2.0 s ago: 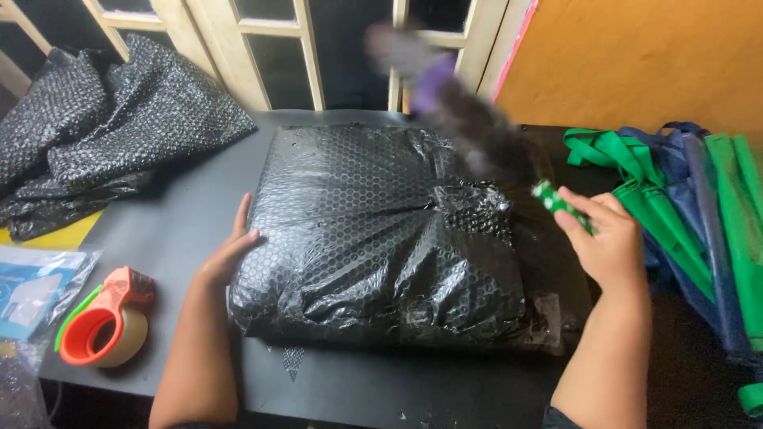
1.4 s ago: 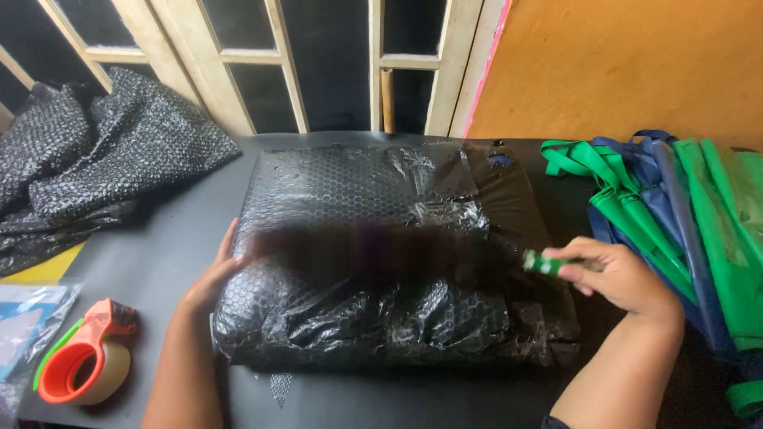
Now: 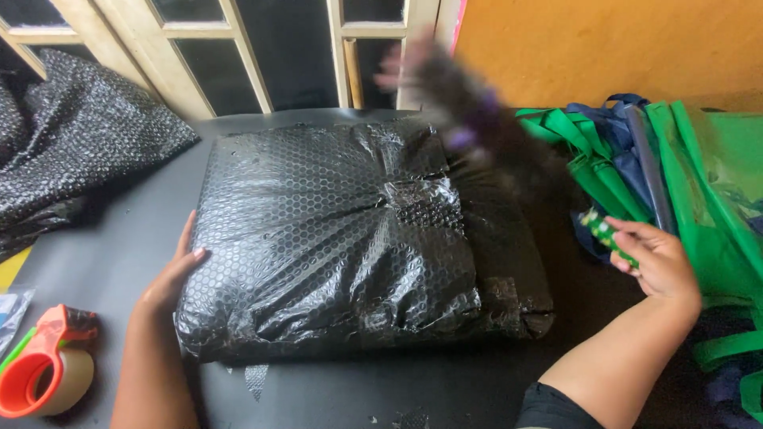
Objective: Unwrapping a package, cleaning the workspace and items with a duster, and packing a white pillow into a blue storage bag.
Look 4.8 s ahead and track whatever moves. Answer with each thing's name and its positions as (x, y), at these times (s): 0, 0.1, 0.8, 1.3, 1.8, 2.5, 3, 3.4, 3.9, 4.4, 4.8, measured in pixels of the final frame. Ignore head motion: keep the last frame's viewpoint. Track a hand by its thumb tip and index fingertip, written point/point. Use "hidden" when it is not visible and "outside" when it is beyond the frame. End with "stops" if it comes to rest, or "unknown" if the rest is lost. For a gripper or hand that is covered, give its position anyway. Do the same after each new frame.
feather duster with green handle: (507, 149) (448, 234) (470, 199) (539, 187) (539, 187) (539, 187) (546, 164) (289, 248) (289, 207) (266, 245) (318, 214)
black bubble-wrapped package: (364, 236) (364, 236) (364, 236) (363, 232) (358, 180) (332, 219) stops
left hand: (203, 252)/(196, 214) (200, 253)/(195, 212) (201, 252)/(196, 214) (192, 239)/(196, 236) (76, 250)/(77, 203) (137, 253)/(164, 253) (136, 251)/(148, 220) (116, 248)/(149, 234) (83, 267)/(165, 221) (193, 245)/(190, 229) (91, 260)/(166, 220)
right hand: (617, 235)/(610, 223) (598, 260)/(583, 245) (592, 249)/(578, 238) (535, 243)/(522, 236) (615, 246)/(609, 213) (568, 246)/(573, 225) (599, 227)/(603, 223) (443, 273)/(429, 252) (419, 241)/(418, 230) (400, 250)/(395, 238) (462, 230)/(455, 217)

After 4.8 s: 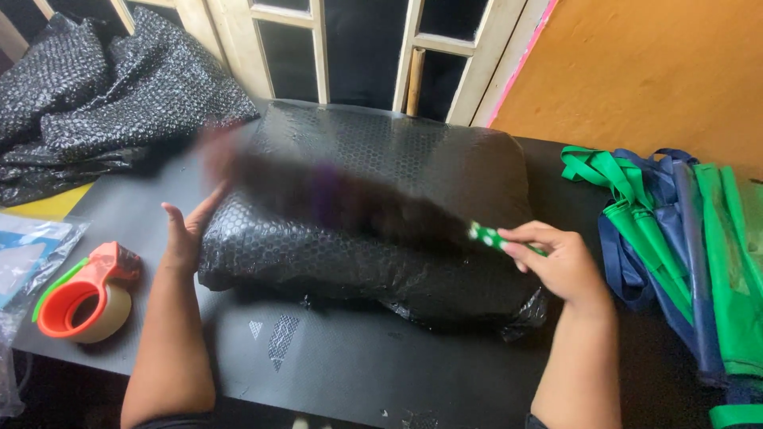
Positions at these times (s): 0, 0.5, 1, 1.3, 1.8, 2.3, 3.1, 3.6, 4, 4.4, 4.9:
feather duster with green handle: (370, 205) (394, 192) (401, 207) (511, 158) (534, 171) (538, 171) (580, 209) (549, 193) stops
black bubble-wrapped package: (379, 212) (379, 212) (379, 212) (379, 212) (379, 212) (379, 212) (379, 212) (394, 228) (56, 266) outside outside
left hand: (162, 205)/(227, 183) (165, 206)/(229, 183) (173, 204)/(227, 185) (177, 204)/(230, 184) (180, 203)/(227, 185) (182, 203)/(227, 186) (215, 190)/(224, 182) (238, 218)/(217, 196) outside unknown
right hand: (506, 246)/(502, 232) (525, 244)/(525, 229) (542, 251)/(536, 238) (573, 224)/(573, 213) (610, 244)/(608, 237) (617, 244)/(613, 240) (629, 272)/(632, 268) (528, 219)/(533, 218) unknown

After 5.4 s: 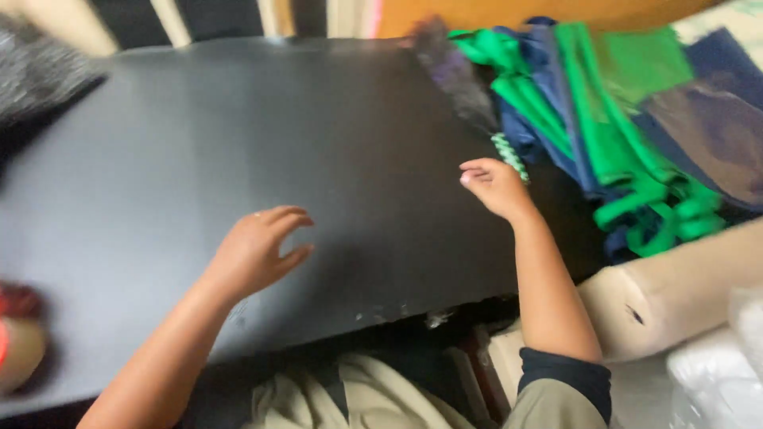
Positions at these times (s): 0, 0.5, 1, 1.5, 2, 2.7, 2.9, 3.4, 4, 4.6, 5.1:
blue storage bag with clear window: (542, 137) (542, 137) (741, 223) outside (726, 229) (740, 227) outside outside (333, 68) (328, 81) (283, 84)
left hand: (305, 249)/(310, 223) (378, 248)/(384, 230) (394, 244)/(403, 228) (390, 241)/(399, 225) (389, 236)/(400, 223) (391, 236)/(401, 222) (390, 236)/(399, 222) (375, 210)/(388, 198) (187, 129)/(184, 117) (263, 137)/(266, 141) (157, 134)/(104, 137)
right hand: (466, 180)/(464, 167) (634, 203)/(661, 190) (689, 246)/(722, 256) outside/(762, 263) (672, 257)/(702, 261) (748, 266)/(732, 279) outside (711, 280)/(687, 275) (395, 184)/(415, 191) (417, 192)/(410, 183) (524, 209)/(526, 195)

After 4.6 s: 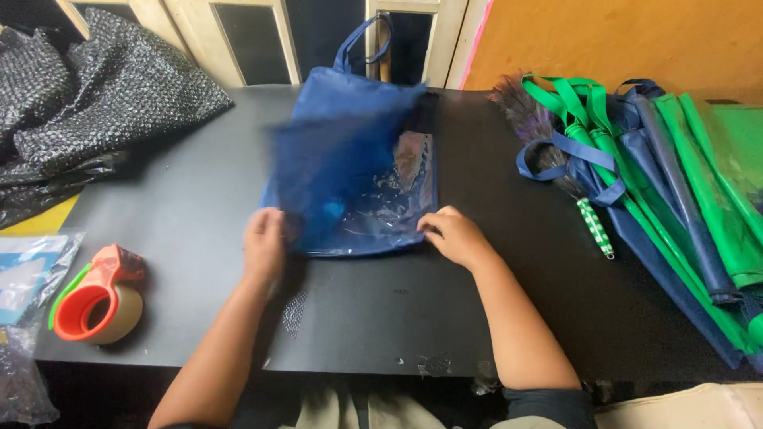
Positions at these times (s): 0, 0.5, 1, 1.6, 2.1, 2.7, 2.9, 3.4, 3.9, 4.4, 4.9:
feather duster with green handle: (551, 155) (551, 155) (534, 144) (340, 188) (349, 184) (396, 145) (385, 242) (405, 252) (410, 240) (452, 241) (446, 247)
blue storage bag with clear window: (355, 167) (330, 183) (341, 215) stops
left hand: (278, 213)/(281, 216) (182, 231)/(135, 245) (346, 278)/(340, 239) (376, 315)/(385, 276) (366, 305)/(377, 276) (366, 308)/(377, 274) (366, 309)/(375, 275) (362, 309)/(374, 273) stops
right hand: (432, 237)/(424, 231) (528, 234)/(526, 221) (543, 204)/(550, 202) (428, 221)/(426, 215) (426, 226)/(426, 214) (447, 213)/(448, 202) (486, 239)/(480, 228) (512, 249)/(505, 239) (518, 246)/(512, 237) (562, 265)/(552, 256) (557, 262)/(546, 253)

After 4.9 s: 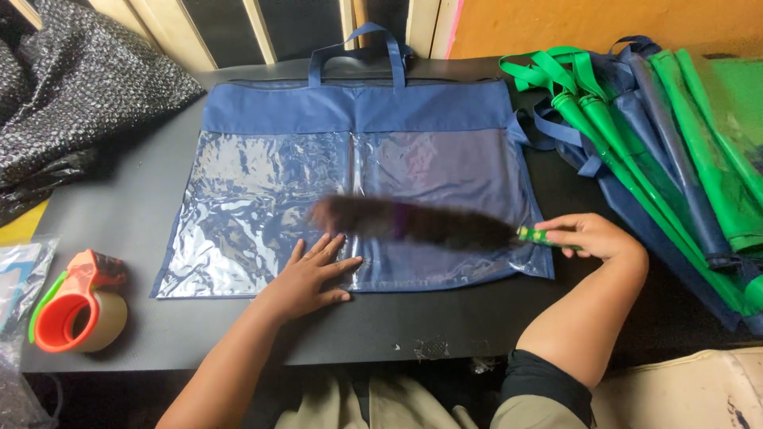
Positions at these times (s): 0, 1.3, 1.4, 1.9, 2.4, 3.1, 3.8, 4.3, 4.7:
feather duster with green handle: (435, 225) (697, 127) (692, 138) (692, 136) (692, 136) (692, 136) (672, 139) (303, 227) (276, 198)
blue storage bag with clear window: (355, 182) (355, 182) (355, 182) (353, 177) (381, 137) (333, 168) (334, 180) stops
left hand: (348, 296)/(361, 259) (258, 210)/(240, 188) (234, 194)/(197, 176) (208, 172)/(199, 157) (87, 149)/(80, 145) (179, 207)/(160, 189) (204, 198)/(179, 174) (341, 304)/(364, 272) (352, 283)/(357, 254)
right hand: (549, 233)/(538, 225) (624, 191)/(636, 181) (583, 178)/(595, 172) (503, 180)/(511, 170) (599, 156)/(576, 133) (548, 178)/(554, 159) (600, 181)/(622, 184) (423, 213)/(416, 201) (402, 197)/(392, 187)

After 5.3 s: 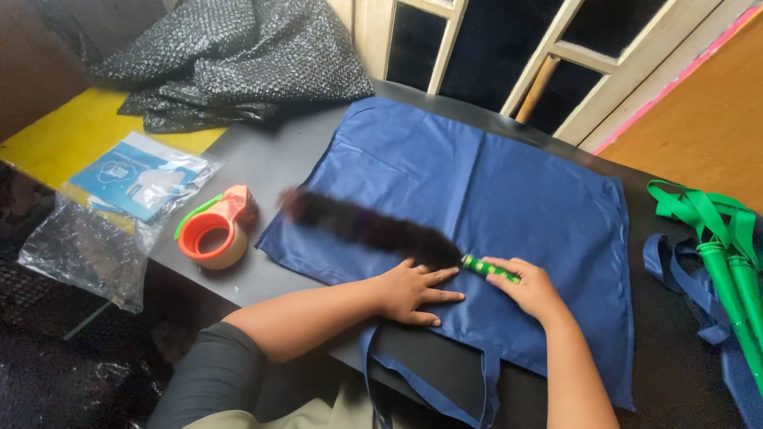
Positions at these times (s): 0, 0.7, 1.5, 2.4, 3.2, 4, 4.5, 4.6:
feather duster with green handle: (393, 236) (596, 205) (522, 252) (535, 291) (710, 247) outside outside outside
blue storage bag with clear window: (459, 232) (459, 232) (459, 232) (459, 232) (459, 232) (463, 220) (527, 110) (494, 100)
left hand: (438, 322)/(463, 297) (439, 324)/(463, 297) (436, 320)/(458, 294) (434, 317)/(457, 290) (439, 319)/(460, 289) (550, 297)/(560, 292) (491, 106)/(498, 89) (447, 118)/(448, 101)
right hand: (490, 277)/(488, 259) (631, 288)/(625, 289) (616, 314)/(605, 300) (651, 352)/(632, 334) (727, 332)/(735, 322) (742, 312)/(762, 315) (587, 287)/(601, 276) (618, 292)/(623, 282)

